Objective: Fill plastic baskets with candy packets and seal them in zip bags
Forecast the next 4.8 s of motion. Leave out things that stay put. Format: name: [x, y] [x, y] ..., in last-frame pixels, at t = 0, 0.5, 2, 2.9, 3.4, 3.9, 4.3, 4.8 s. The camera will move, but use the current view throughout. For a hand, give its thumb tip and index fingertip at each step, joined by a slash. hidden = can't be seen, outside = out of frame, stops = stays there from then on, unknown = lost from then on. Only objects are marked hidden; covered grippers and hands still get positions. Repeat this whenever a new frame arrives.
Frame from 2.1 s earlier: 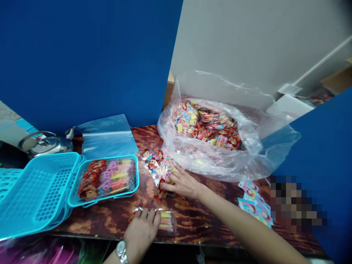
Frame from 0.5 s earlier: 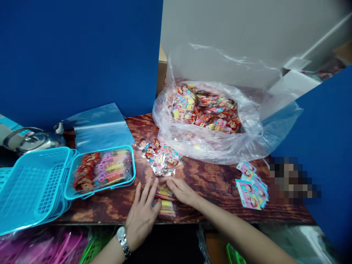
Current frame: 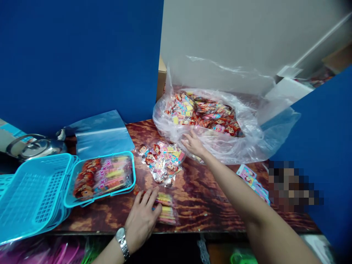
bunch of candy packets: [157, 209] [157, 209] [159, 202] [155, 186] [122, 159] [89, 166] [92, 163] [84, 174]
left hand: [158, 218]/[160, 207] [158, 216]/[160, 206] [153, 211]/[158, 192] [161, 196]/[154, 181] [110, 203]/[110, 189] [105, 201]/[103, 187] [106, 200]/[104, 186] [106, 205]/[103, 190]
right hand: [182, 141]/[182, 136] [167, 151]/[166, 147] [173, 185]/[165, 182] [156, 198]/[157, 176] [119, 176]/[123, 153] [91, 162]/[85, 156] [95, 171]/[87, 155] [80, 185]/[79, 163]

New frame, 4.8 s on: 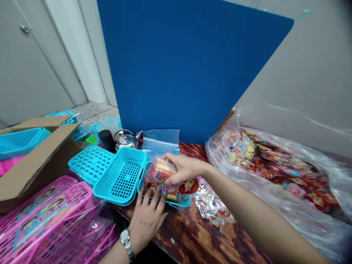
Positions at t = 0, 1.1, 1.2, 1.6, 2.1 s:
bunch of candy packets: [168, 176] [166, 182] [166, 182] [166, 186] [164, 185]
left hand: [166, 210]/[165, 195] [156, 194]/[162, 185] [156, 191]/[161, 183] [161, 187]/[168, 171] [163, 193]/[167, 167]
right hand: [167, 184]/[163, 165] [161, 193]/[155, 162] [160, 193]/[156, 162] [162, 191]/[161, 172] [162, 193]/[162, 168]

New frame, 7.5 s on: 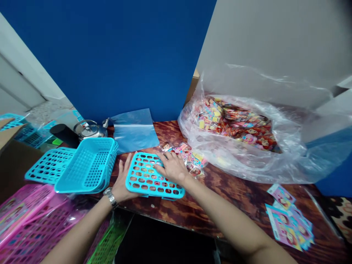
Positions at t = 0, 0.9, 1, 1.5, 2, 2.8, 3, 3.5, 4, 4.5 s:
left hand: [149, 188]/[145, 161] [158, 195]/[165, 174] [159, 195]/[167, 175] [161, 198]/[166, 175] [162, 197]/[164, 170] [159, 196]/[169, 171] [159, 195]/[169, 171] [159, 195]/[169, 173] [157, 196]/[171, 175] [160, 194]/[171, 175]
right hand: [154, 165]/[157, 153] [159, 165]/[157, 153] [159, 165]/[157, 153] [157, 165]/[157, 153] [157, 154]/[158, 158] [157, 155]/[157, 160] [157, 155]/[159, 161] [144, 154]/[150, 158] [144, 155]/[146, 157] [136, 155]/[138, 156]

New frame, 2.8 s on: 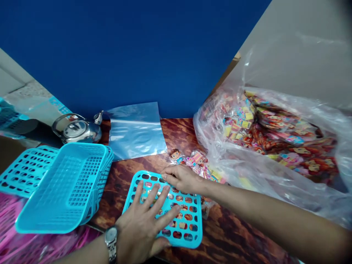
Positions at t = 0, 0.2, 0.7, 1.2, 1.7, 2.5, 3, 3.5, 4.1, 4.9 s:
blue plastic basket with candy: [163, 212] [163, 210] [166, 215] [165, 214] [163, 215] [165, 213] [164, 211] [167, 207] [171, 210] [169, 219]
blue perforated basket lid: [163, 209] [163, 207] [166, 212] [165, 211] [163, 212] [166, 210] [164, 209] [168, 204] [172, 207] [170, 215]
left hand: [164, 238]/[180, 209] [164, 238]/[181, 208] [164, 240]/[181, 212] [161, 238]/[184, 218] [165, 239]/[183, 217] [163, 231]/[185, 219] [162, 236]/[186, 216] [168, 243]/[185, 221] [168, 242]/[185, 223] [169, 237]/[167, 200]
right hand: [163, 176]/[163, 182] [163, 176]/[165, 183] [146, 174]/[153, 178] [145, 174]/[148, 176] [134, 174]/[137, 174] [189, 181]/[194, 189] [188, 179]/[190, 186] [195, 183]/[188, 182] [200, 205]/[200, 182] [165, 208]/[157, 185]

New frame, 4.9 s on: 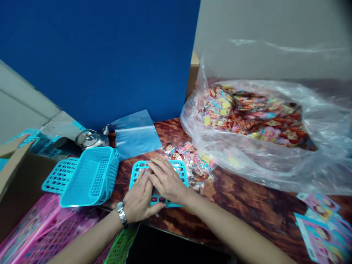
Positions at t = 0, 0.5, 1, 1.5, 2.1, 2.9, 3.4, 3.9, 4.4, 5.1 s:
clear zip bag: [136, 134] [136, 134] [136, 134] [136, 134] [136, 134] [136, 136] [136, 137] [131, 137] [129, 141] [136, 145]
left hand: [163, 203]/[159, 177] [129, 194]/[132, 188] [131, 191]/[134, 184] [141, 180]/[133, 162] [148, 163]/[149, 153] [146, 183]/[145, 168] [150, 181]/[151, 167] [141, 136]/[138, 136] [142, 138]/[140, 146] [140, 157]/[138, 168]
right hand: [153, 177]/[147, 163] [143, 191]/[142, 171] [143, 191]/[141, 172] [161, 179]/[158, 160] [171, 173]/[166, 168] [149, 145]/[148, 139] [146, 136]/[148, 137] [145, 130]/[147, 132] [149, 148]/[146, 137] [164, 115]/[160, 116]

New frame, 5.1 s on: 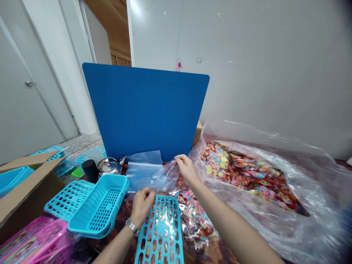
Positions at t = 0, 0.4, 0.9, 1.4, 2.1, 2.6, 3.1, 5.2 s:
blue plastic basket with candy: [160, 233] [160, 233] [160, 233] [160, 233] [160, 233] [160, 233] [160, 233] [162, 249]
blue perforated basket lid: [160, 231] [160, 231] [160, 231] [160, 231] [160, 231] [160, 231] [160, 231] [162, 247]
clear zip bag: [153, 177] [146, 175] [152, 179] [153, 176] [161, 184] [162, 180] [159, 182] [163, 205]
left hand: [155, 188]/[152, 199] [139, 167]/[129, 161] [148, 189]/[164, 176] [142, 190]/[157, 175] [141, 193]/[148, 173] [139, 195]/[146, 168] [135, 198]/[141, 171] [151, 220]/[153, 203]
right hand: [178, 158]/[174, 159] [164, 181]/[156, 178] [172, 169]/[174, 168] [178, 175]/[165, 154] [186, 182]/[180, 173] [205, 192]/[183, 170] [201, 191]/[181, 174] [173, 215]/[171, 206]

